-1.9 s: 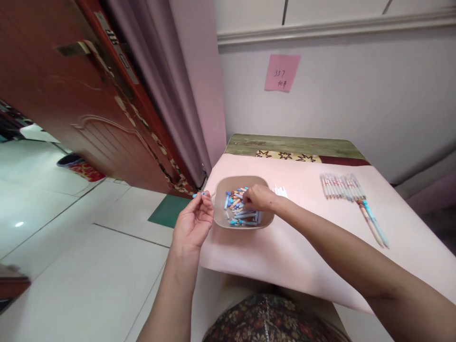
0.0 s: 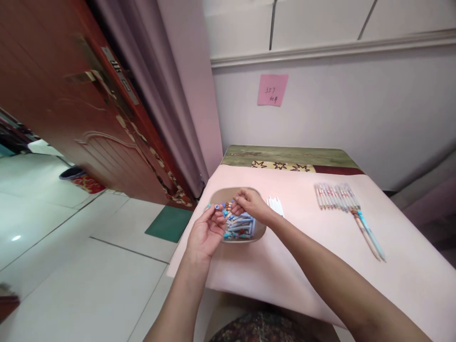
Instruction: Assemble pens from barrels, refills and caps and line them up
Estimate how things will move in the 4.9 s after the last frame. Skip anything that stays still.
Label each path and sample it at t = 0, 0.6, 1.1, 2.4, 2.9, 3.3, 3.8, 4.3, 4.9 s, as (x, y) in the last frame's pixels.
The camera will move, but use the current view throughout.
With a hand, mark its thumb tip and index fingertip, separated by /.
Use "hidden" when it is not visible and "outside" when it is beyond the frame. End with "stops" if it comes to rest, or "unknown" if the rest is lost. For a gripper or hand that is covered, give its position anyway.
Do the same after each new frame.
blue pen barrel: (215, 207) (251, 212) (262, 213) (212, 207) (227, 214) (207, 212) (200, 211) (205, 211) (212, 211)
left hand: (215, 207)/(216, 205) (251, 211)/(251, 209) (262, 214)/(260, 212) (212, 209)/(214, 205) (224, 215)/(226, 210) (206, 214)/(210, 208) (200, 212)/(203, 208) (204, 211)/(206, 208) (212, 213)/(214, 207)
right hand: (235, 197)/(232, 202) (263, 216)/(260, 212) (272, 219)/(268, 214) (283, 210)/(289, 221) (281, 212)/(287, 223) (280, 213)/(287, 223) (282, 211)/(290, 224) (229, 219)/(228, 221) (230, 205)/(229, 206)

